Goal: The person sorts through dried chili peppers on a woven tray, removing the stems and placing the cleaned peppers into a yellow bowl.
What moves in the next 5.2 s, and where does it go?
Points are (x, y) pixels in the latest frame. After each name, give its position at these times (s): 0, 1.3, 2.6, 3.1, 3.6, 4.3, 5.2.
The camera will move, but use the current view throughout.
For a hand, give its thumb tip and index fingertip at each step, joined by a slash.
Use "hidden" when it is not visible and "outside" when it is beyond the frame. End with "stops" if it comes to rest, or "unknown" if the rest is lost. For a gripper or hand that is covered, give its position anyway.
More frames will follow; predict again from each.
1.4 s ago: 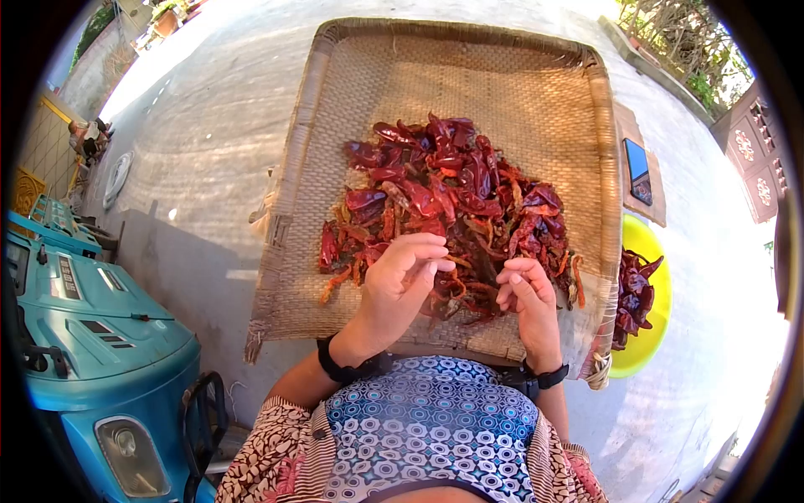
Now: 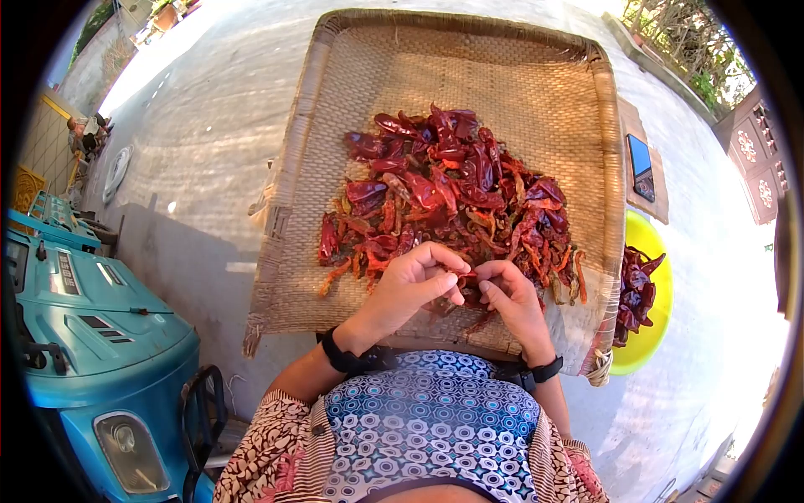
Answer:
glossy red dried chili: (422, 191) (422, 191) (444, 189) (471, 281) (566, 246) hidden hidden
broad dark red chili: (364, 145) (364, 145) (364, 145) (364, 145) (364, 145) (395, 153) (516, 275)
left hand: (453, 276)/(459, 270) (444, 265)/(446, 256) (431, 203)/(438, 191) (470, 273)/(474, 265) (401, 191)/(403, 171) (375, 161)/(377, 149) (437, 245)/(442, 218)
right hand: (481, 287)/(479, 271) (505, 278)/(497, 274) (595, 261)/(585, 248) (479, 288)/(476, 282) (589, 266)/(579, 262) (565, 298)/(562, 289) (527, 286)/(522, 283)

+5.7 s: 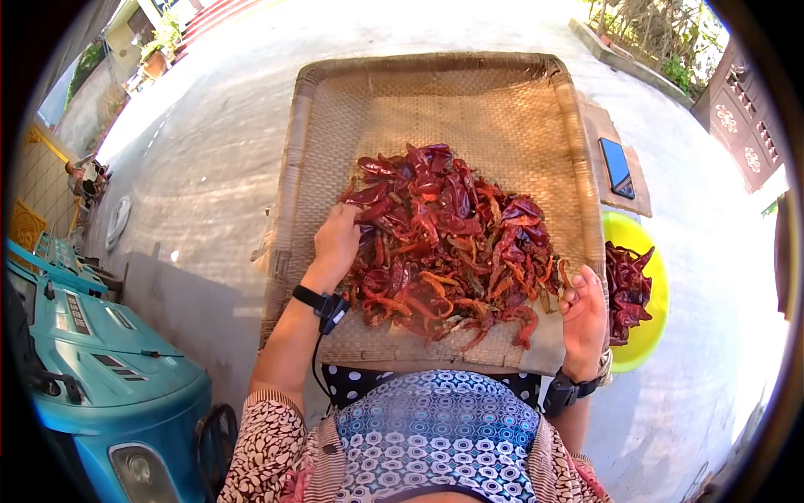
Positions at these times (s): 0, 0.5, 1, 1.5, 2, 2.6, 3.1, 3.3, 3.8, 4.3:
broad maroon dried chili: (364, 233) (369, 243) (456, 305) (550, 255) hidden hidden hidden hidden hidden hidden
tapered dark red chili: hidden hidden hidden hidden hidden (401, 233) (469, 306) (470, 308) (472, 308) hidden
left hand: (355, 228)/(355, 213) (381, 248)/(370, 238) (453, 291)/(455, 294) (395, 248)/(394, 229) (384, 238)/(378, 220) (379, 233)/(377, 227) (454, 310)/(456, 306) (457, 314)/(458, 310) (453, 313)/(455, 310) (446, 304)/(447, 291)
right hand: (595, 280)/(584, 267) (519, 289)/(512, 282) (465, 319)/(461, 311) (559, 273)/(549, 270) (584, 278)/(576, 267) (558, 281)/(551, 272) (481, 307)/(478, 296) (482, 306)/(478, 299) (487, 306)/(481, 303) (609, 274)/(599, 259)

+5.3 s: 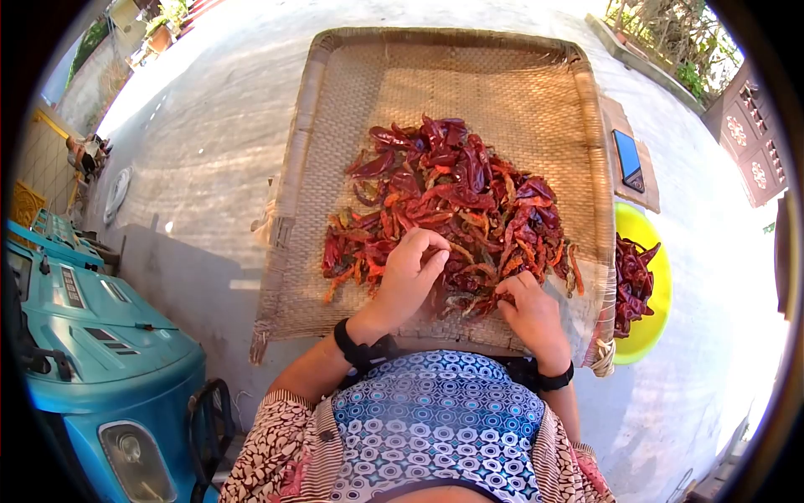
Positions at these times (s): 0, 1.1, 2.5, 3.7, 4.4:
small orange dried chili: hidden (474, 282) (464, 318) (459, 305) (449, 302)
left hand: (445, 256)/(442, 250) (466, 281)/(474, 272) (462, 301)/(467, 295) (449, 284)/(452, 278) (445, 281)/(451, 278)
right hand: (506, 304)/(505, 291) (502, 279)/(504, 263) (470, 308)/(469, 293) (473, 301)/(469, 294) (474, 297)/(470, 293)

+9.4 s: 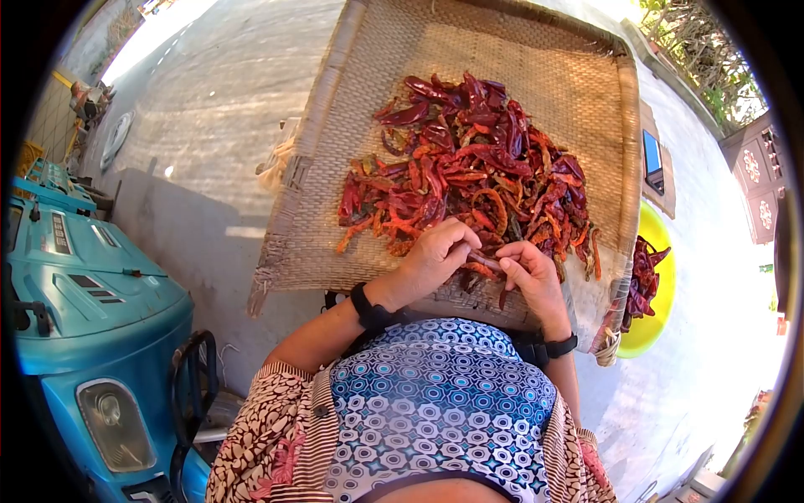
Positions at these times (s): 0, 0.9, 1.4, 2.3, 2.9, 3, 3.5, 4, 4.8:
thin brownish red chili: (485, 260) (484, 260) (484, 261) (484, 262) (486, 262) (490, 263) (497, 267) (513, 229) (507, 269)
left hand: (468, 248)/(475, 245) (467, 248)/(474, 246) (465, 250)/(472, 248) (463, 251)/(469, 249) (466, 253)/(472, 250) (473, 260)/(477, 254) (478, 261)/(485, 255) (479, 243)/(489, 232) (498, 273)/(504, 263)
right hand: (504, 259)/(500, 255) (503, 260)/(500, 256) (503, 259)/(499, 255) (503, 255)/(499, 254) (504, 255)/(499, 252) (506, 257)/(502, 253) (514, 264)/(512, 255) (528, 257)/(531, 242) (518, 276)/(517, 267)

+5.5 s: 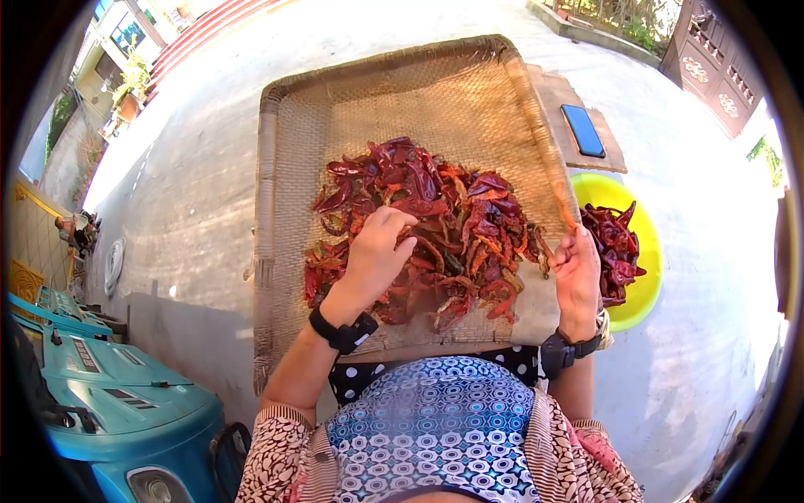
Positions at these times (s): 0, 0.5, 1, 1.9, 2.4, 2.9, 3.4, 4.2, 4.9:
wrinkled red dried chili: (422, 206) (410, 212) (452, 286) (459, 280) hidden hidden hidden hidden hidden
plump dark red chili: hidden hidden hidden hidden (421, 177) (462, 218) (540, 201) hidden hidden
dark maroon dried chili: hidden hidden hidden hidden hidden hidden hidden (404, 165) (435, 249)
left hand: (413, 240)/(412, 220) (415, 222)/(412, 202) (445, 294)/(446, 283) (455, 279)/(456, 277) (429, 190)/(427, 172) (456, 231)/(467, 217) (414, 185)/(415, 172) (405, 181)/(397, 165) (414, 258)/(412, 247)
right hand: (584, 231)/(573, 227) (535, 249)/(524, 243) (469, 279)/(470, 271) (468, 277)/(466, 275) (610, 225)/(593, 213) (471, 241)/(470, 231) (542, 216)/(537, 210) (529, 228)/(516, 224) (456, 259)/(463, 223)

